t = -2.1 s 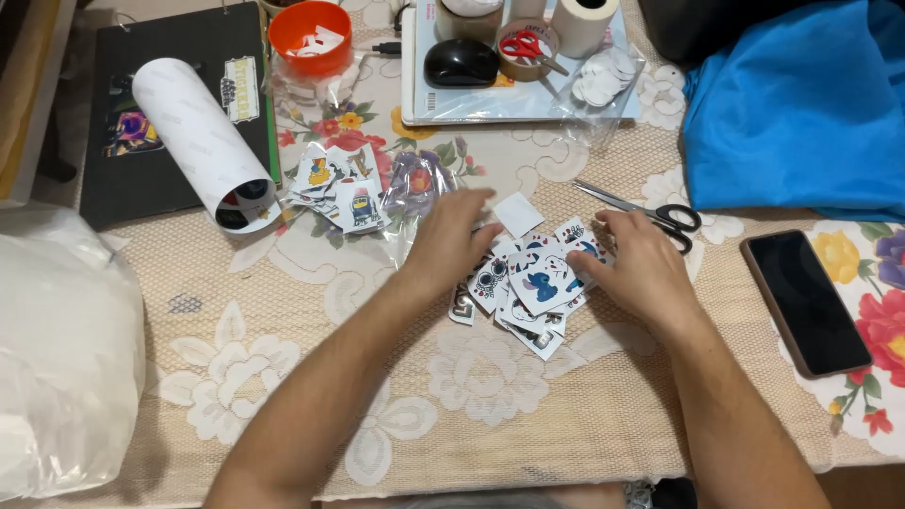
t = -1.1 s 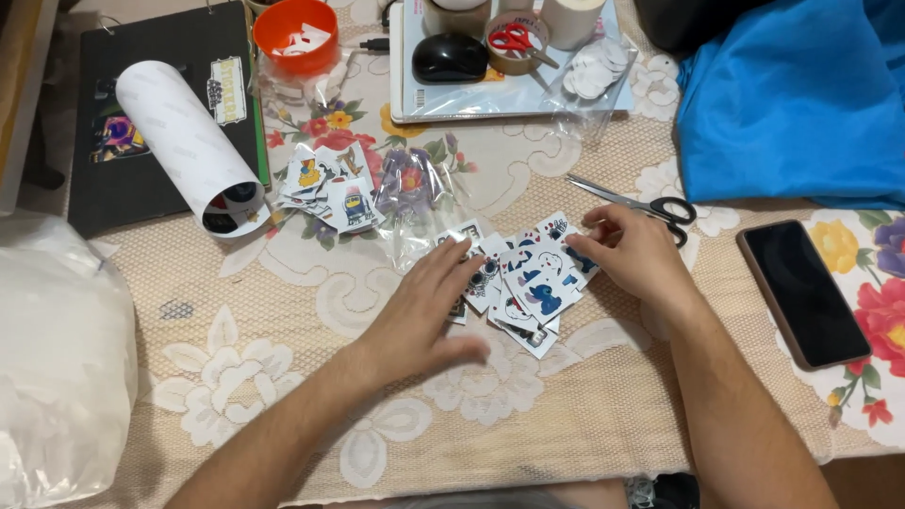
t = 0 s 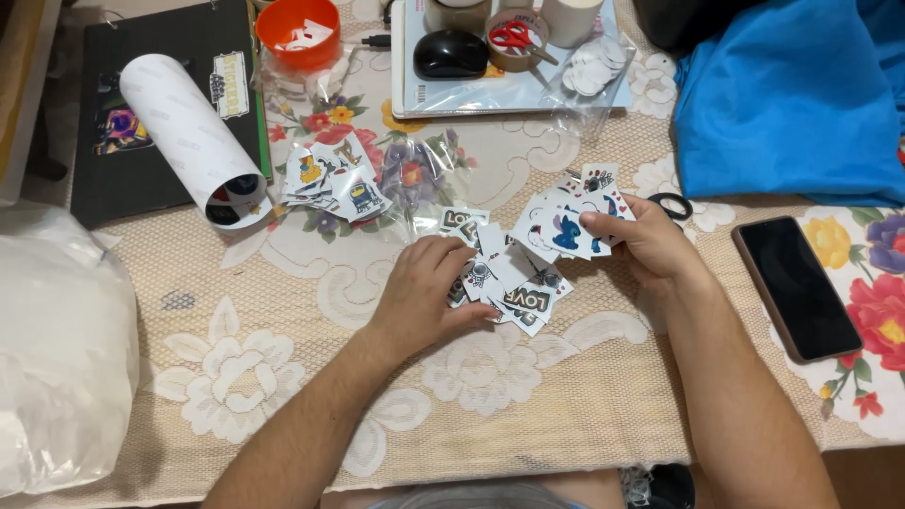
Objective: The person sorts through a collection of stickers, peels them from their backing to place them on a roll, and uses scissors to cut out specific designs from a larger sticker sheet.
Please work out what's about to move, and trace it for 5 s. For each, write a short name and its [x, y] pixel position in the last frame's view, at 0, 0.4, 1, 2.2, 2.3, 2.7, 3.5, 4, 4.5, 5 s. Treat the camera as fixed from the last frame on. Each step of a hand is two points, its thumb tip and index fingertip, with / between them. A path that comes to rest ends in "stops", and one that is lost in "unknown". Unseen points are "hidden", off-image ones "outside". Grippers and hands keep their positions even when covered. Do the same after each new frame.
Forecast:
bunch of cut-out Stitch and LOVE stickers: [568, 222] [494, 263] [458, 262] [413, 262] [415, 267] [422, 267] [424, 268] [419, 267] stops
left hand: [500, 314]/[475, 252] [480, 265]/[462, 238] [446, 267]/[441, 249] [391, 247]/[392, 240] [394, 249]/[397, 242] [393, 244]/[403, 243] [370, 233]/[414, 240] [403, 253]/[404, 243] [402, 253]/[405, 245] [365, 232]/[401, 240]
right hand: [576, 220]/[583, 212] [494, 264]/[500, 241] [521, 233]/[549, 197] [504, 298]/[499, 243] [510, 301]/[505, 253] [518, 281]/[508, 246] [437, 280]/[430, 272] [518, 338]/[521, 248] [517, 330]/[511, 275] [522, 276]/[523, 248]

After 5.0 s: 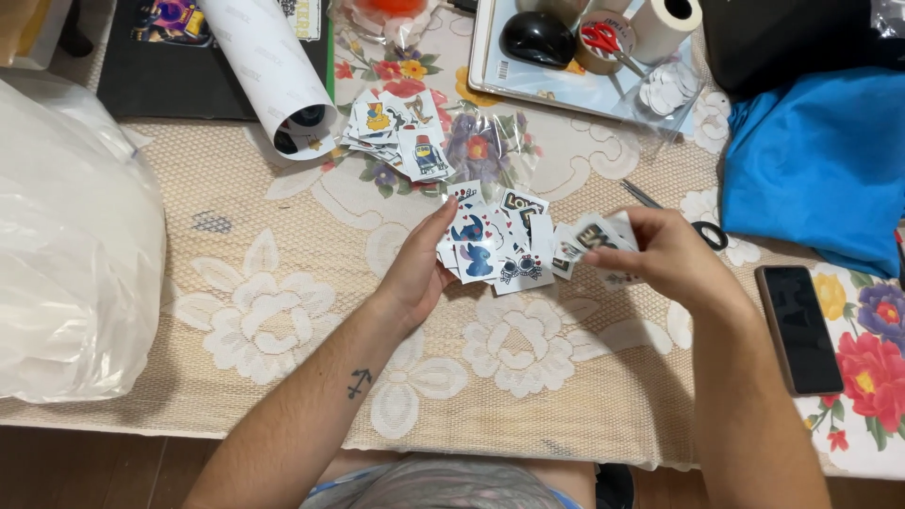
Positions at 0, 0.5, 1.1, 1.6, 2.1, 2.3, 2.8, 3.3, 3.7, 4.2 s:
bunch of cut-out Stitch and LOVE stickers: [474, 242] [463, 234] [464, 228] [452, 213] [457, 219] [460, 222] [456, 222] [458, 227] stops
left hand: [453, 196]/[473, 212] [473, 230]/[455, 206] [453, 196]/[457, 202] [450, 210]/[436, 193] [453, 211]/[442, 198] [453, 206]/[444, 199] [449, 211]/[437, 197] [440, 203]/[437, 202] [449, 199]/[442, 202] [442, 212]/[436, 209]
right hand: [590, 273]/[590, 246] [529, 253]/[532, 197] [545, 243]/[544, 223] [510, 249]/[544, 198] [524, 240]/[532, 224] [545, 209]/[544, 198] [515, 232]/[522, 197] [539, 242]/[541, 234] [461, 235]/[464, 206] [529, 284]/[534, 257]

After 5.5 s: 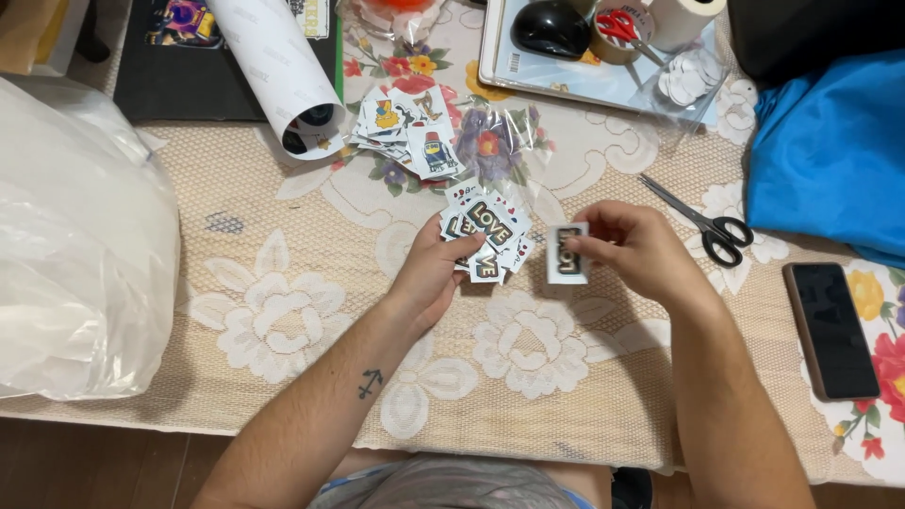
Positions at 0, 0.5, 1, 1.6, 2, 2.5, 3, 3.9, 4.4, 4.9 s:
bunch of cut-out Stitch and LOVE stickers: [485, 235] [497, 244] [617, 184] [607, 188] [545, 279] [521, 272] [522, 263] [511, 210] [506, 201] [461, 174]
clear plastic bag with stickers: [451, 140] [451, 140] [455, 141] [460, 154] [454, 169] [455, 172] [453, 176] [465, 194] [461, 192] [492, 198]
left hand: [487, 236]/[475, 214] [490, 236]/[492, 217] [530, 208]/[525, 188] [508, 214]/[521, 217] [490, 234]/[519, 200] [474, 222]/[515, 217] [463, 253]/[519, 196] [506, 285]/[557, 228] [516, 282]/[551, 216] [569, 282]/[612, 215]
right hand: [577, 254]/[572, 235] [489, 267]/[502, 211] [609, 172]/[628, 173] [597, 179]/[607, 175] [530, 280]/[525, 259] [517, 266]/[508, 246] [522, 251]/[516, 249] [525, 218]/[515, 206] [526, 211]/[518, 199] [470, 177]/[464, 153]

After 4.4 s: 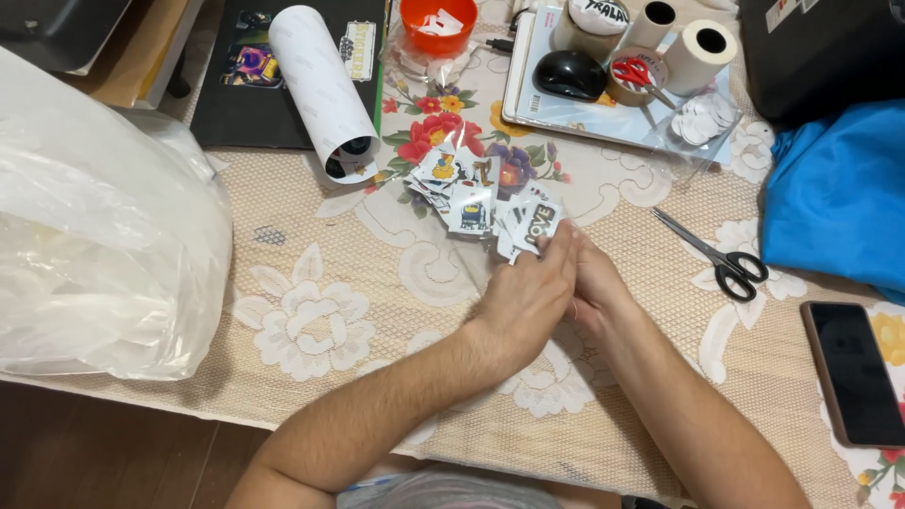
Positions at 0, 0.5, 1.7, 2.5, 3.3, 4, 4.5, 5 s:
bunch of cut-out Stitch and LOVE stickers: [527, 225] [488, 197] [483, 183] [474, 182] stops
clear plastic bag with stickers: [485, 212] [513, 219] [508, 183] stops
rolled white sticker sheet: [325, 93] [325, 93] [311, 80] [545, 216] [577, 304] [582, 301] [594, 294] [604, 276]
left hand: [532, 296]/[566, 237] [580, 297]/[620, 236] [266, 120]/[263, 86] [504, 276]/[526, 268] [498, 283]/[532, 241] [518, 330]/[512, 309] [518, 330]/[516, 307] [540, 304]/[526, 262]
right hand: [546, 235]/[539, 224] [494, 201]/[490, 180] [494, 225]/[503, 187] [531, 260]/[537, 219] [535, 317]/[542, 282] [506, 349]/[518, 300] [537, 315]/[529, 296] [556, 307]/[560, 279]

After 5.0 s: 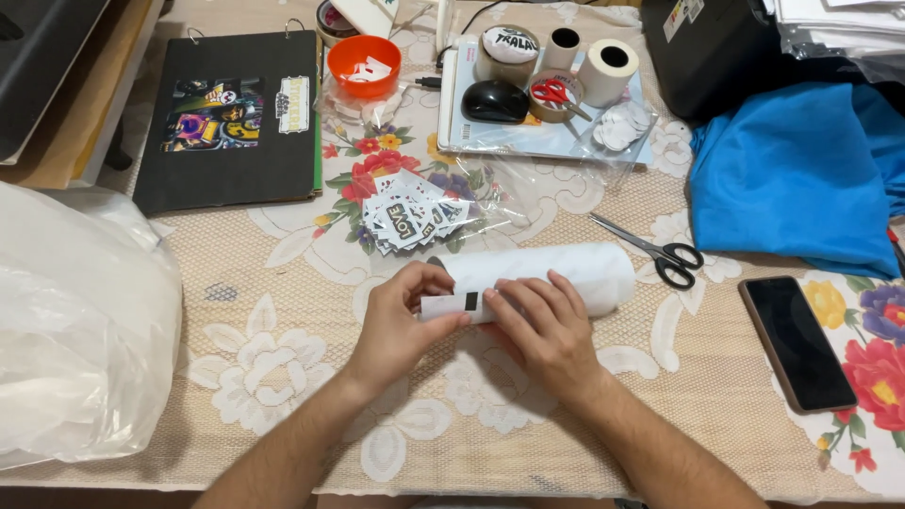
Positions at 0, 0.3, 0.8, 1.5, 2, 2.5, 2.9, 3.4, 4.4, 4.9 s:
rolled white sticker sheet: [530, 283] [545, 264] [560, 277] [541, 232] [521, 250] [535, 249] [533, 256] [518, 252] [540, 242] [563, 243]
left hand: [471, 319]/[454, 281] [486, 312]/[477, 295] [504, 320]/[502, 295] [498, 329]/[508, 333] [500, 329]/[508, 330] [507, 339]/[508, 341] [499, 345]/[500, 354] [499, 338]/[502, 349] [467, 261]/[456, 258] [471, 284]/[479, 275]
right hand: [490, 319]/[486, 293] [498, 309]/[496, 300] [519, 304]/[517, 303] [513, 333]/[531, 319] [509, 336]/[502, 321] [502, 344]/[499, 320] [504, 356]/[503, 336] [536, 299]/[529, 263] [494, 293]/[493, 281] [500, 284]/[494, 280]

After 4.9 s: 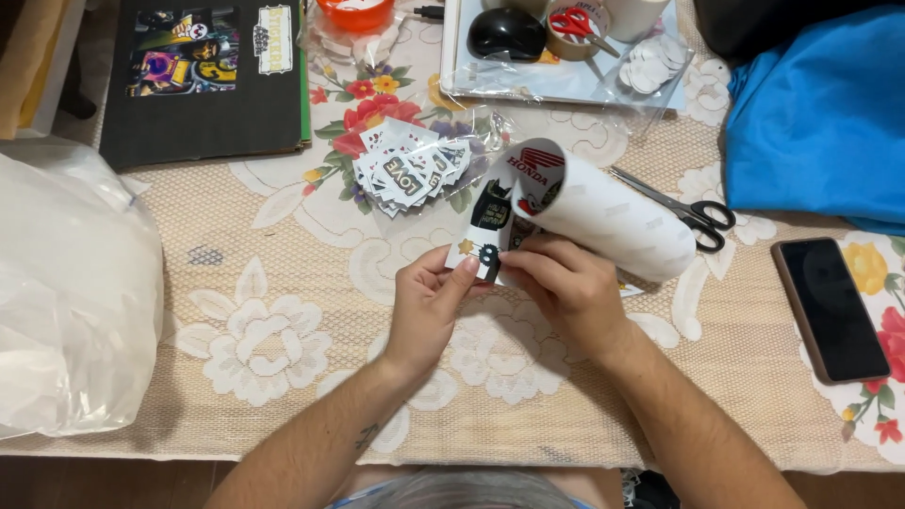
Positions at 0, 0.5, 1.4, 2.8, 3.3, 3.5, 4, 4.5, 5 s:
rolled white sticker sheet: [583, 215] [591, 217] [596, 221] [593, 226] stops
left hand: [476, 261]/[485, 250] [488, 268]/[495, 245] [485, 270]/[497, 251] [486, 283]/[498, 254] [494, 291]/[504, 258] stops
right hand: [509, 261]/[502, 257] [519, 266]/[506, 271] [518, 267]/[509, 272] [513, 271]/[527, 277] [514, 275]/[538, 295] [516, 274]/[539, 299] [520, 273]/[539, 297] [515, 276]/[537, 296] [511, 268]/[531, 293]

